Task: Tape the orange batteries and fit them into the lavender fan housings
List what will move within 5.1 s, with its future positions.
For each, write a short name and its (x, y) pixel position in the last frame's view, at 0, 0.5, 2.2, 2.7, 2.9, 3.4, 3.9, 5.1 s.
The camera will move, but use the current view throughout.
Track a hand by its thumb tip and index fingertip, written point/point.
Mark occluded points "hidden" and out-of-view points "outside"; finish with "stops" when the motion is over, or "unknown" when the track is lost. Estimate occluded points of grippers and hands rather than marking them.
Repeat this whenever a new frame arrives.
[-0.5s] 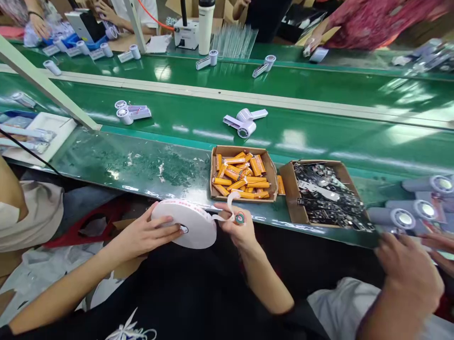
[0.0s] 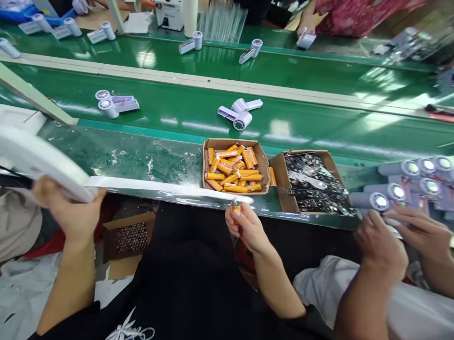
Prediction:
white tape roll: (172, 216) (163, 207) (124, 173) stops
orange battery: (235, 207) (233, 215) hidden hidden hidden (256, 113) (254, 77) (257, 102)
lavender fan housing: (236, 118) (236, 118) (270, 100) (226, 118) (210, 124) (218, 125) (225, 125) (246, 101)
right hand: (231, 213)/(226, 209) (222, 225)/(222, 208) unknown

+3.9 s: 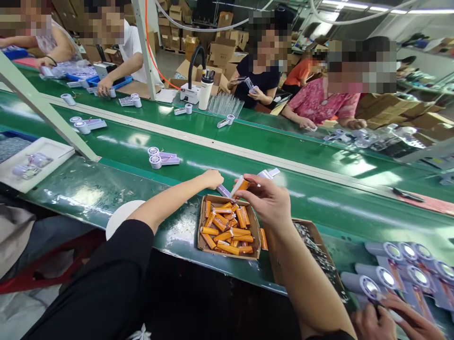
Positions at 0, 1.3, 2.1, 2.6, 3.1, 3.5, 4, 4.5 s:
white tape roll: (128, 220) (128, 220) (132, 227) (128, 222) (139, 216) (146, 212) (169, 219) (169, 220)
orange battery: (240, 187) (242, 179) (278, 196) stops
lavender fan housing: (222, 189) (230, 177) (268, 197) stops
lavender fan housing: (268, 175) (268, 175) (187, 199) (180, 203) stops
orange battery: hidden hidden hidden hidden hidden (228, 214) (238, 211) (234, 213)
left hand: (214, 188)/(216, 187) (226, 173)/(224, 169) (120, 256)/(137, 228) (129, 240)/(126, 223) unknown
right hand: (235, 190)/(239, 177) (242, 172)/(248, 173) (187, 209)/(183, 206) (134, 279)/(142, 287) (211, 221)/(204, 214) (226, 219)/(226, 213) (238, 215)/(237, 207) (229, 215)/(230, 209)

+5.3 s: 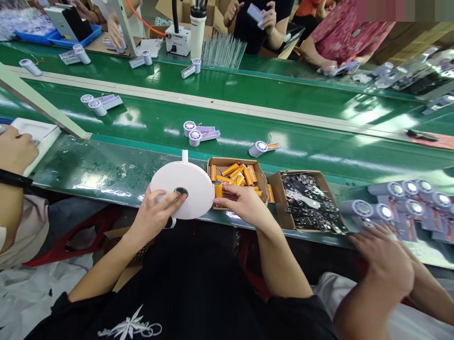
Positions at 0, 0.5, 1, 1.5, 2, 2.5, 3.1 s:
white tape roll: (182, 191) (177, 217) (109, 191) stops
lavender fan housing: (185, 157) (185, 157) (185, 157) (186, 182) (180, 194) (177, 194) (246, 134)
orange battery: (219, 193) (313, 174) (260, 197) (261, 205) (183, 191) hidden hidden
left hand: (167, 207)/(186, 196) (170, 235)/(173, 213) (186, 171)/(185, 169) (176, 183)/(182, 185) (182, 185)/(184, 186) (186, 181)/(185, 183) (143, 191)/(144, 181)
right hand: (215, 200)/(215, 193) (293, 177)/(285, 175) (247, 194)/(252, 187) (251, 208)/(263, 192) (187, 194)/(185, 183) (182, 200)/(183, 190) (249, 149)/(245, 147)

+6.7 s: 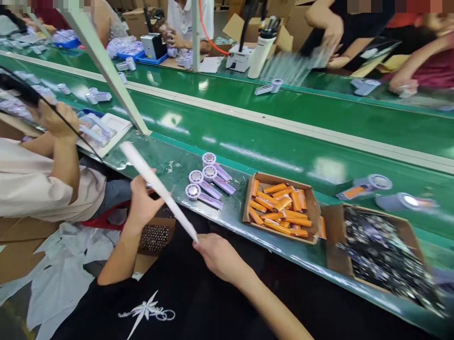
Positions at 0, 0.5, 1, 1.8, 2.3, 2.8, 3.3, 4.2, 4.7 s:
white tape roll: (145, 172) hidden hidden (214, 206) (216, 203) (197, 212) (163, 183) stops
orange battery: hidden (320, 210) (330, 211) (262, 226) (255, 219) (381, 206) (310, 222) (272, 147) (264, 147)
lavender fan housing: (201, 196) (201, 196) (201, 196) hidden hidden hidden (204, 198) (252, 155) (255, 159)
right hand: (195, 246)/(190, 249) (323, 213)/(320, 207) (328, 208)/(322, 203) (257, 213)/(252, 212) (253, 217)/(253, 203) (347, 209)/(373, 198) (299, 224)/(319, 215) (266, 155)/(266, 145) (262, 156)/(259, 149)

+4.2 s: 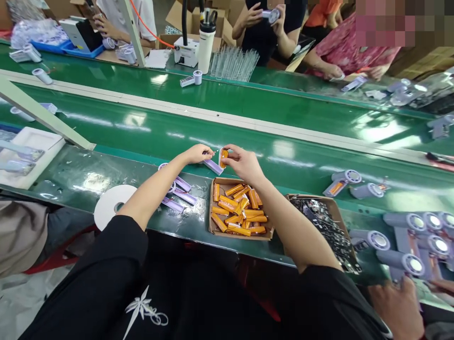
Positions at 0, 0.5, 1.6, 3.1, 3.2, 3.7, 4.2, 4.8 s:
white tape roll: (116, 207) (116, 207) (116, 207) (109, 203) (127, 204) (143, 205) (164, 221) (161, 224)
orange battery: (223, 158) (218, 157) hidden (238, 226) stops
lavender fan housing: (211, 163) (215, 166) (221, 162) (238, 182) stops
orange battery: hidden hidden hidden hidden hidden (221, 195) (209, 227) (198, 231)
left hand: (211, 158)/(210, 160) (216, 157)/(215, 158) (216, 160)/(216, 155) (137, 227)/(118, 208) (142, 228)/(126, 210) (152, 230)/(144, 212) (150, 243)/(162, 226) (150, 245)/(163, 227)
right hand: (223, 162)/(222, 151) (221, 162)/(218, 154) (231, 168)/(228, 163) (226, 197)/(223, 191) (225, 199)/(224, 196) (221, 198)/(218, 192) (208, 234)/(209, 237) (207, 241)/(209, 223)

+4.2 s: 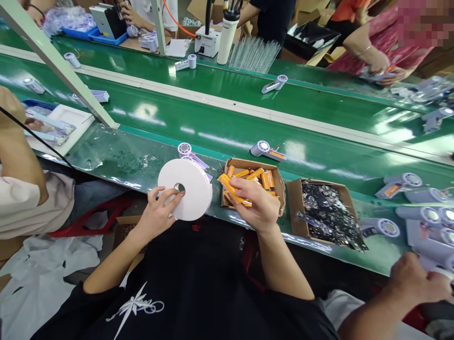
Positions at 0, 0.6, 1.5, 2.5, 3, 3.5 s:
white tape roll: (184, 189) (182, 190) (142, 178) (140, 175) stops
orange battery: (230, 187) (218, 194) (255, 185) (253, 190) (236, 138) hidden
lavender fan housing: (192, 155) (192, 155) (192, 155) (217, 138) (224, 145) (227, 144)
left hand: (169, 209)/(182, 194) (169, 210)/(182, 194) (152, 201)/(148, 180) (216, 135)/(217, 137) (229, 129)/(226, 132) (235, 130)/(233, 133)
right hand: (228, 196)/(231, 193) (226, 202)/(229, 187) (261, 186)/(271, 177) (250, 195)/(259, 184) (233, 140)/(233, 134) (225, 147)/(227, 143)

